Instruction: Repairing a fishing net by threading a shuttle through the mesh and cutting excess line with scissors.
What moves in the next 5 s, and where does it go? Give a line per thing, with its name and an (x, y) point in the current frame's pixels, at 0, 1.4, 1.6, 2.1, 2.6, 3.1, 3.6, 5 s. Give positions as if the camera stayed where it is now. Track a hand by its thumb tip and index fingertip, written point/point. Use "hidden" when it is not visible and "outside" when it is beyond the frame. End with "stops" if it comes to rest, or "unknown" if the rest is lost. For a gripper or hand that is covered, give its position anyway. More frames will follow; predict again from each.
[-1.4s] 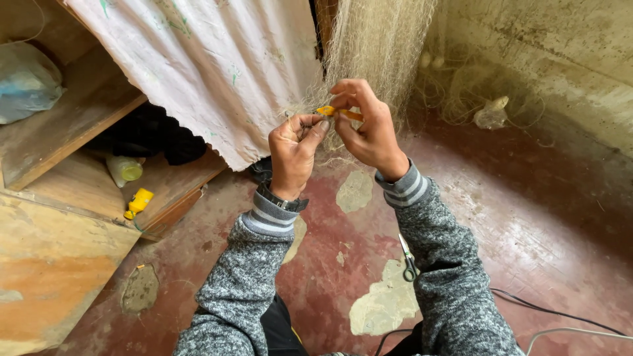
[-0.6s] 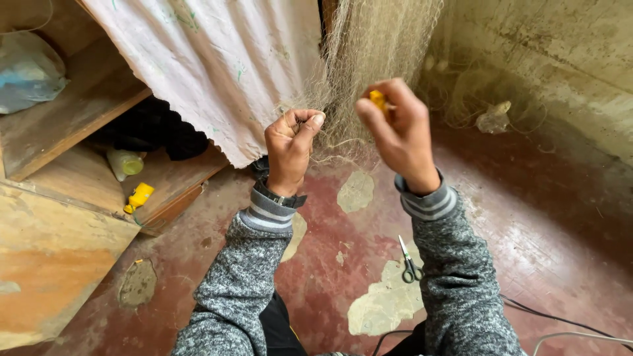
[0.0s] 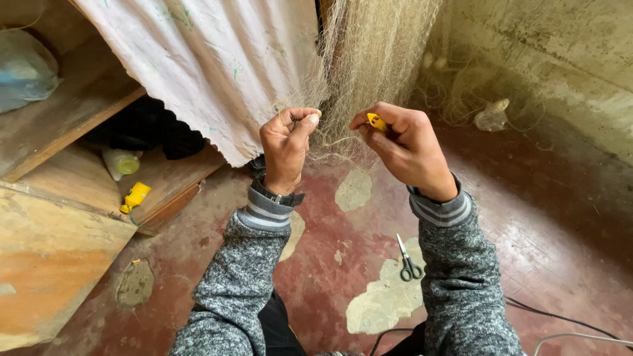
yellow netting shuttle: (377, 122) (353, 157) (337, 173) (337, 173) (336, 179) (362, 130) (374, 146) (371, 122)
pale mesh fishing net: (374, 61) (374, 63) (376, 66) (379, 67) (375, 68) (380, 67) (382, 80) (329, 79)
left hand: (314, 118)/(318, 111) (314, 118)/(317, 113) (317, 115)/(325, 114) (323, 115)/(328, 118) (326, 115)/(329, 119) (300, 116)/(312, 111) (304, 126)/(303, 113) (304, 138)/(306, 141)
right hand: (362, 130)/(351, 127) (348, 167)/(335, 164) (340, 179)/(326, 175) (340, 179)/(334, 178) (339, 180)/(335, 183) (351, 141)/(345, 142) (362, 154)/(355, 157) (369, 125)/(355, 123)

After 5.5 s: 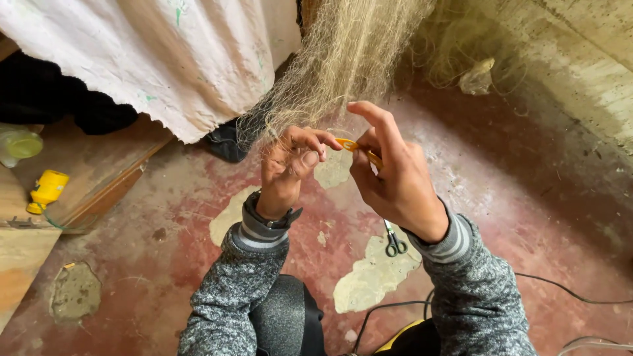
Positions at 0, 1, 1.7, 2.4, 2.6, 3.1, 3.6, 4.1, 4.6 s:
yellow netting shuttle: (360, 151) (341, 130) (376, 142) (311, 157) (321, 159) (335, 123) (343, 128) (327, 148) (389, 132)
pale mesh fishing net: (348, 59) (360, 52) (361, 49) (272, 118) (319, 35) (362, 50) (356, 50) (357, 46) (358, 56)
left hand: (315, 154)/(318, 155) (326, 156)/(324, 158) (328, 143)/(311, 133) (315, 124)/(297, 90) (307, 125)/(312, 132) (311, 128)/(320, 132) (317, 131)/(323, 133) (327, 137)/(330, 134) (316, 140)/(322, 130)
right hand: (360, 157)/(352, 107) (346, 131)/(332, 123) (408, 136)/(412, 118) (321, 141)/(314, 103) (341, 147)/(317, 147) (338, 121)/(330, 117) (328, 134)/(325, 120) (339, 137)/(329, 135) (367, 135)/(370, 124)

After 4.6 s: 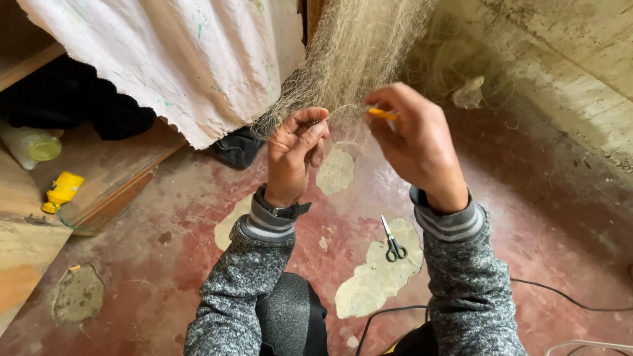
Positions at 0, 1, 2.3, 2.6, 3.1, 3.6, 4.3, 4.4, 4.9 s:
yellow netting shuttle: (383, 115) (378, 65) (386, 98) (377, 90) (397, 80) (385, 78) (374, 82) (362, 92) (354, 116)
pale mesh fishing net: (356, 54) (342, 52) (355, 48) (356, 47) (367, 50) (357, 51) (361, 48) stops
left hand: (320, 127)/(325, 118) (314, 126)/(319, 121) (300, 112)/(303, 102) (292, 110)/(291, 102) (314, 125)/(312, 119) (323, 137)/(320, 132) (312, 130)/(310, 127) (309, 128)/(308, 124) (292, 119)/(295, 119)
right hand: (364, 118)/(366, 109) (352, 66)/(349, 79) (359, 104)/(353, 103) (350, 94)/(344, 93) (366, 79)/(360, 86) (354, 77)/(346, 79) (350, 80)/(338, 80) (344, 90)/(332, 88) (329, 116)/(331, 120)

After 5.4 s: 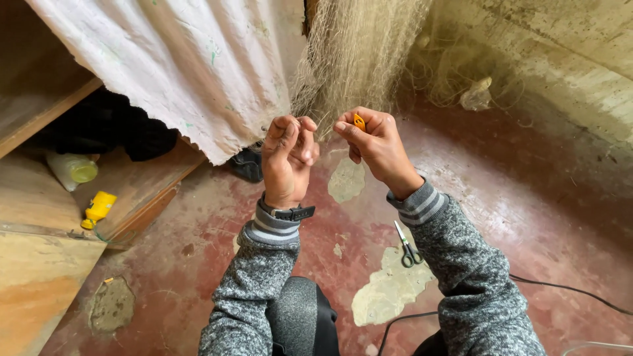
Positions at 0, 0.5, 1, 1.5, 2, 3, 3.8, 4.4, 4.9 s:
yellow netting shuttle: (359, 123) (389, 143) (345, 190) (402, 139) (355, 109) (350, 122) (385, 105) (337, 127) (343, 115)
pale mesh fishing net: (361, 57) (365, 60) (377, 65) (373, 66) (373, 58) (371, 56) (371, 55) (363, 59) (368, 53)
left hand: (293, 126)/(295, 127) (316, 127)/(318, 127) (339, 134)/(337, 146) (339, 131)/(342, 146) (314, 128)/(318, 137) (311, 124)/(317, 136) (304, 124)/(309, 135) (292, 121)/(297, 130) (305, 127)/(309, 131)
right hand: (336, 124)/(338, 128) (368, 140)/(365, 129) (349, 187)/(341, 177) (386, 146)/(373, 145) (363, 114)/(353, 109) (343, 120)/(340, 115) (399, 102)/(395, 94) (337, 134)/(331, 129) (320, 119)/(319, 107)

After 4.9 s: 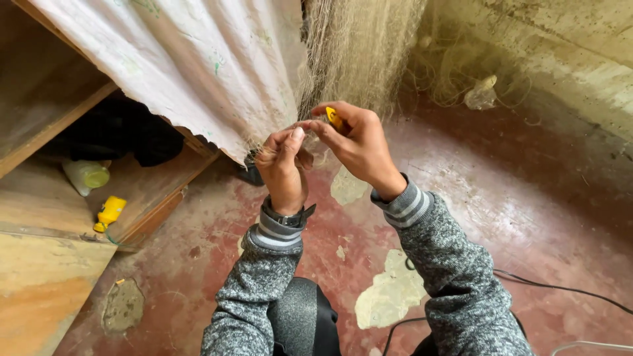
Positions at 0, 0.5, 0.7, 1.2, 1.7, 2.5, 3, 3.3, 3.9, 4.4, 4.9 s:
yellow netting shuttle: (334, 119) (329, 123) (336, 141) (377, 122) (399, 91) (351, 112) (412, 111) (422, 113) (430, 113) (406, 98) (370, 98)
pale mesh fishing net: (358, 57) (355, 57) (354, 65) (356, 62) (357, 65) (361, 62) (388, 56) (397, 66) (407, 65) (384, 68) (387, 62)
left hand: (299, 131)/(302, 134) (295, 130)/(299, 135) (292, 132)/(298, 140) (291, 132)/(298, 139) (304, 137)/(308, 147) (305, 129)/(312, 119) (332, 105)/(337, 109) (352, 111)/(359, 116) (369, 121)/(371, 125) (350, 124)/(350, 130) (349, 125)/(348, 131)
right hand: (312, 123)/(311, 112) (315, 128)/(313, 129) (327, 144)/(318, 137) (356, 127)/(346, 126) (403, 86)/(391, 81) (330, 115)/(334, 119) (394, 111)/(393, 115) (405, 112)/(403, 117) (418, 113)/(416, 101) (405, 95)/(402, 95) (377, 93)/(372, 92)

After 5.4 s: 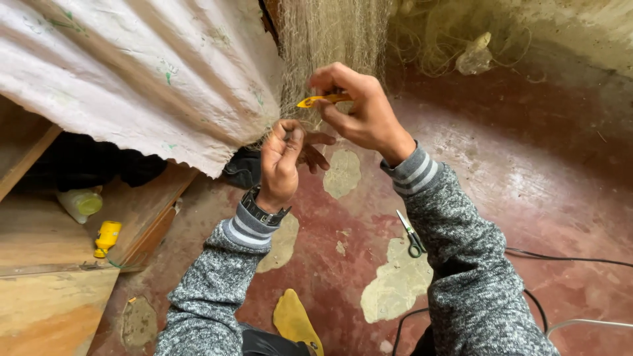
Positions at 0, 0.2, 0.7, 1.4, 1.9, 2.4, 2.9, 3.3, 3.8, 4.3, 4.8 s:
yellow netting shuttle: (323, 100) (300, 111) (229, 245) (324, 97) (315, 103) (314, 108) (311, 102) (309, 101) (307, 106) (348, 98) (326, 121)
left hand: (297, 129)/(300, 130) (294, 128)/(299, 128) (264, 118)/(297, 132) (295, 128)/(299, 133) (293, 130)/(297, 134) (291, 130)/(295, 134) (292, 132)/(296, 137) (298, 136)/(302, 139) (295, 136)/(302, 138) (283, 133)/(288, 141) (285, 135)/(285, 143)
right hand: (324, 103)/(313, 90) (307, 105)/(298, 101) (231, 231)/(222, 229) (329, 105)/(322, 97) (320, 109)/(313, 101) (320, 111)/(314, 106) (318, 106)/(311, 100) (320, 105)/(311, 84) (309, 105)/(302, 102) (332, 101)/(345, 103) (329, 132)/(318, 124)

